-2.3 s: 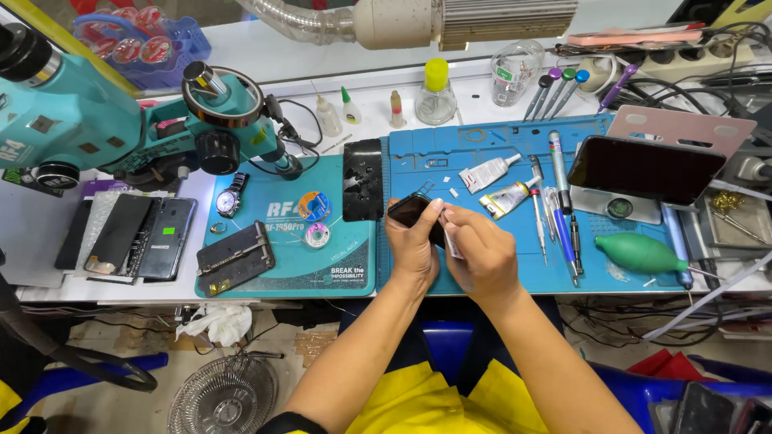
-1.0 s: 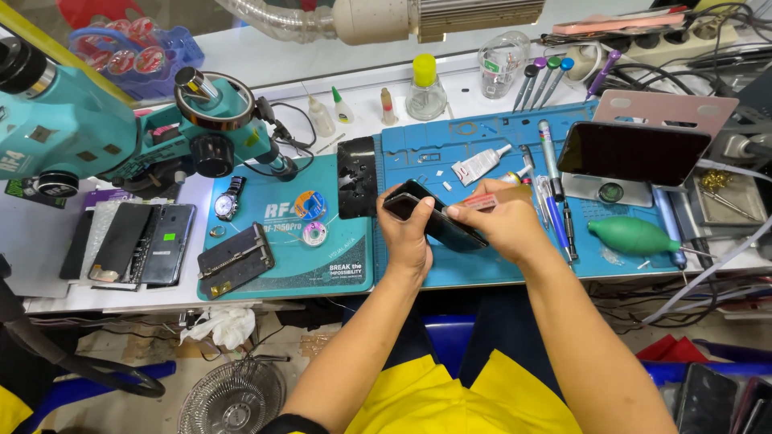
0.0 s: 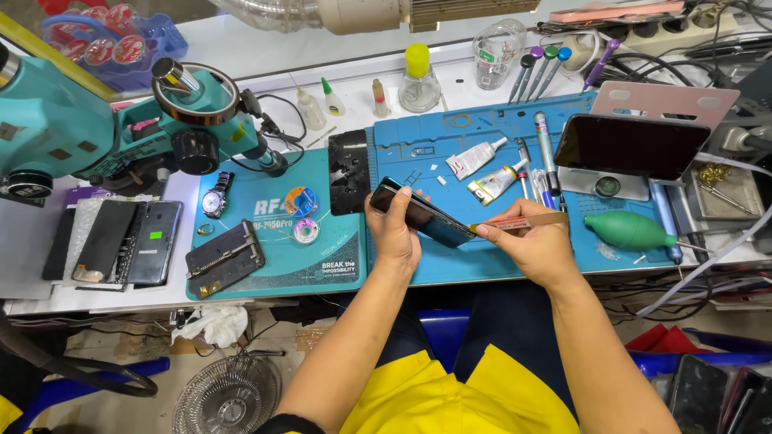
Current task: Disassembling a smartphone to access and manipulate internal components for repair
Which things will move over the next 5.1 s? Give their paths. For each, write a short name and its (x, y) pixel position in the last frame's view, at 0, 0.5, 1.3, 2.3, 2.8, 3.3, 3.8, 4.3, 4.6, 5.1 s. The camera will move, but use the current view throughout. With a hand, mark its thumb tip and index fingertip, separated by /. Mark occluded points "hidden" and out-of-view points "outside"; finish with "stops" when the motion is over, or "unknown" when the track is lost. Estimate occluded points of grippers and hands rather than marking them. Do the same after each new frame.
black smartphone with cracked screen: (422, 213) (420, 215) (434, 217) (407, 196) (415, 196) (414, 196) (417, 200) (419, 195) (427, 197) (427, 196)
flat metal pry tool with red label: (519, 222) (474, 244) (564, 230) (509, 230) (464, 237) (460, 236) (462, 233) (472, 226) (502, 195) (487, 190)
left hand: (411, 187)/(388, 192) (411, 190)/(386, 196) (429, 199)/(405, 198) (439, 204)/(408, 192) (453, 214)/(416, 184) (461, 220)/(417, 202) (466, 228)/(418, 202) (467, 226)/(423, 198) (474, 232)/(422, 189) (478, 231)/(425, 190)
right hand: (481, 227)/(497, 223) (472, 237)/(480, 254) (515, 217)/(530, 225) (475, 224)/(486, 222) (452, 223)/(454, 231) (440, 215)/(443, 227) (440, 212)/(445, 223) (441, 215)/(443, 217) (460, 189)/(472, 180) (456, 182)/(465, 175)

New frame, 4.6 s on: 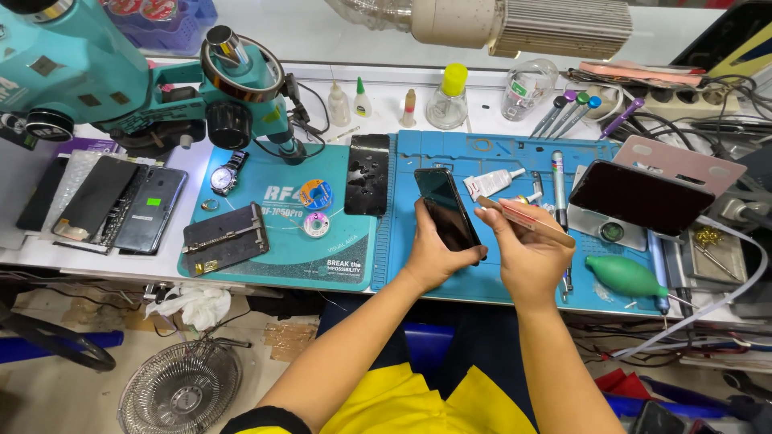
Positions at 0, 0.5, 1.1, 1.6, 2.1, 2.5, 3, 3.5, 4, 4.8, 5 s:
black smartphone with cracked screen: (446, 211) (446, 210) (443, 204) (438, 204) (439, 207) (430, 214) (427, 216) (421, 227) (441, 237) (436, 230) (438, 230)
black phone back cover: hidden hidden hidden hidden (452, 201) (457, 205) (472, 202) (500, 172) stops
flat metal pry tool with red label: (527, 222) (511, 215) (470, 222) (491, 217) (491, 263) (494, 269) (520, 262) (553, 201) (481, 205) (505, 225) (499, 223)
left hand: (488, 253)/(440, 203) (491, 253)/(443, 204) (479, 243)/(440, 209) (478, 246)/(439, 206) (474, 241)/(441, 209) (458, 238)/(463, 201) (430, 232)/(445, 210) (425, 244)/(429, 204) (446, 256)/(450, 222) (452, 249)/(448, 221) (452, 249)/(450, 221)
right hand: (487, 209)/(500, 202) (482, 202)/(492, 196) (464, 195)/(464, 212) (466, 186)/(467, 197) (480, 253)/(472, 238) (477, 253)/(472, 243) (499, 240)/(494, 228) (527, 193)/(519, 187) (469, 199)/(469, 185) (492, 213)/(490, 207) (484, 206)/(480, 199)

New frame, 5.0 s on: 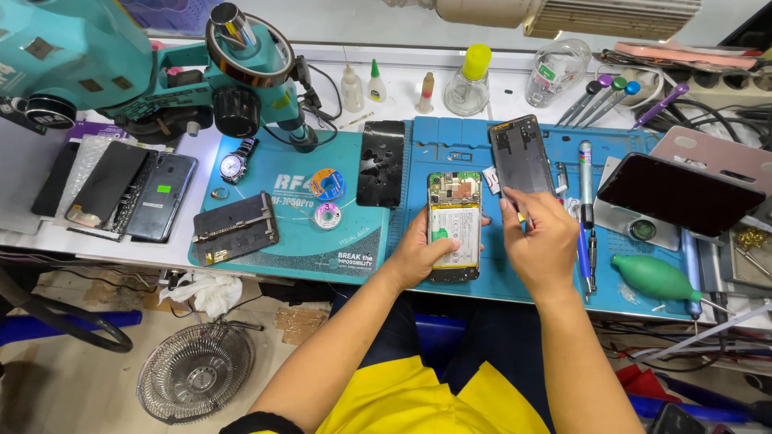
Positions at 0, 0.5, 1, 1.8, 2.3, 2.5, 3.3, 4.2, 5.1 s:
black smartphone with cracked screen: (455, 225) (458, 228) (462, 229) (463, 231) (468, 234) (468, 234) (468, 235) (466, 235) (458, 227)
flat metal pry tool with red label: (521, 218) (503, 226) (507, 225) (517, 222) (514, 229) (508, 227) (491, 223) (491, 222) (517, 222)
left hand: (470, 246)/(468, 216) (465, 243)/(463, 217) (466, 245)/(464, 217) (467, 244)/(465, 219) (474, 250)/(475, 229) (475, 247)/(474, 231) (473, 252)/(472, 234) (461, 231)/(471, 226) (454, 219)/(459, 216)
right hand: (505, 200)/(501, 193) (481, 208)/(479, 200) (484, 209)/(478, 207) (494, 207)/(491, 202) (496, 214)/(491, 214) (494, 219)/(488, 216) (493, 221)/(491, 219) (485, 218)/(482, 212) (473, 223)/(476, 214)

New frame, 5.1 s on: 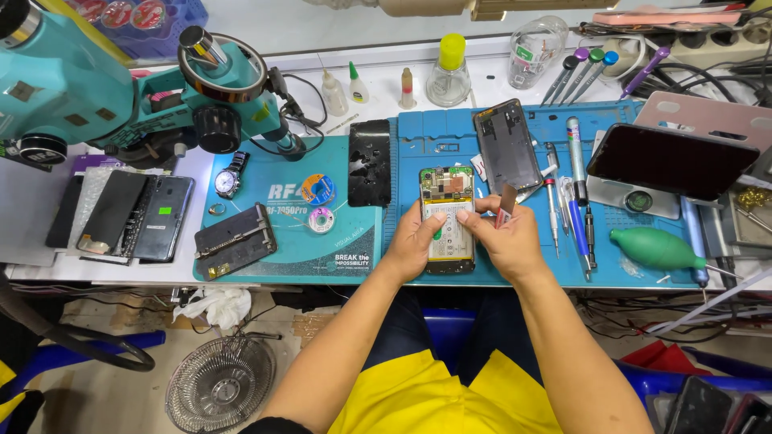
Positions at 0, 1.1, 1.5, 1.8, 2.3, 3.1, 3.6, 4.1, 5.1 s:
black smartphone with cracked screen: (448, 219) (449, 220) (448, 223) (447, 223) (446, 221) (450, 222) (448, 223) (448, 221) (425, 208)
flat metal pry tool with red label: (505, 207) (480, 211) (480, 215) (479, 217) (516, 201) (506, 197) (502, 199) (505, 198) (511, 228)
left hand: (442, 211)/(448, 208) (445, 213)/(450, 208) (444, 214)/(449, 209) (443, 214)/(449, 209) (442, 214)/(448, 207) (445, 215)/(450, 211) (441, 214)/(447, 209) (442, 215)/(448, 208) (390, 196)/(435, 178)
right hand: (462, 214)/(465, 204) (464, 206)/(460, 196) (465, 209)/(462, 205) (463, 209)/(462, 206) (471, 209)/(474, 177) (459, 199)/(466, 188) (458, 198)/(465, 187) (456, 203)/(462, 184) (489, 243)/(498, 223)

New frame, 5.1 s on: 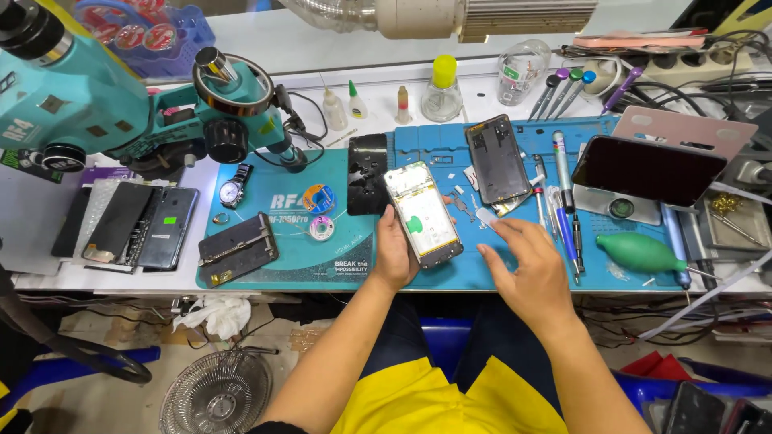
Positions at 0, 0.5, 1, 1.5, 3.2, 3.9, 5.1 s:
black smartphone with cracked screen: (422, 215) (410, 213) (438, 193) (420, 227) (416, 226) stops
black charging cable: hidden hidden hidden hidden (600, 366) (527, 379) (484, 271)
left hand: (389, 203)/(431, 187) (402, 199)/(410, 186) (439, 213)/(400, 190) (387, 206)/(444, 190) (379, 199)/(439, 186) (380, 198)/(438, 184) (373, 208)/(442, 189)
right hand: (483, 246)/(491, 227) (543, 357)/(534, 342) (538, 378)/(535, 349) (546, 372)/(544, 351) (587, 360)/(576, 384) (566, 352)/(586, 400) (493, 320)/(477, 302)

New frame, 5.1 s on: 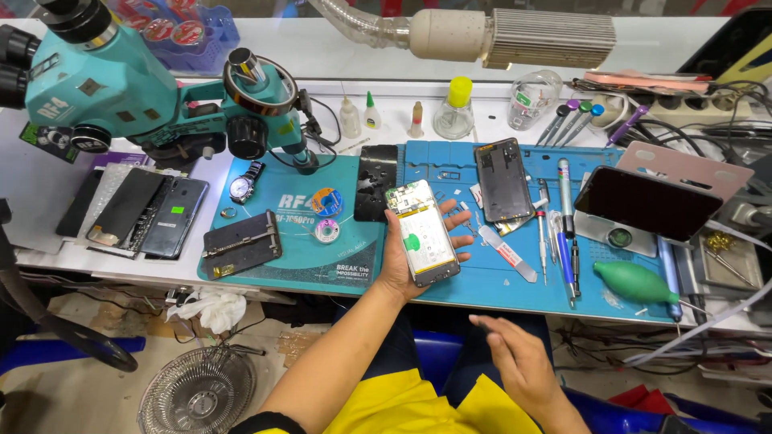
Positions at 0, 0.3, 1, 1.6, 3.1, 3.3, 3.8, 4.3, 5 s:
black smartphone with cracked screen: (422, 233) (406, 222) (409, 218) (411, 219) (457, 200) (463, 204) (463, 205) (465, 205) (434, 186)
black charging cable: (486, 284) (476, 246) (454, 257) (453, 257) (474, 265) (476, 269) (476, 270) (478, 271) (462, 244)
left hand: (385, 212)/(452, 200) (363, 211)/(421, 183) (364, 209)/(413, 179) (369, 213)/(423, 187) (443, 227)/(425, 191) (446, 230)/(436, 196) (445, 232)/(438, 202) (448, 232)/(445, 205) (430, 221)/(419, 197)
right hand: (491, 333)/(476, 315) (479, 255)/(474, 241) (463, 254)/(453, 272) (462, 259)/(455, 278) (477, 242)/(474, 224) (482, 246)/(479, 227) (482, 246)/(479, 226) (484, 245)/(480, 226) (466, 253)/(457, 250)

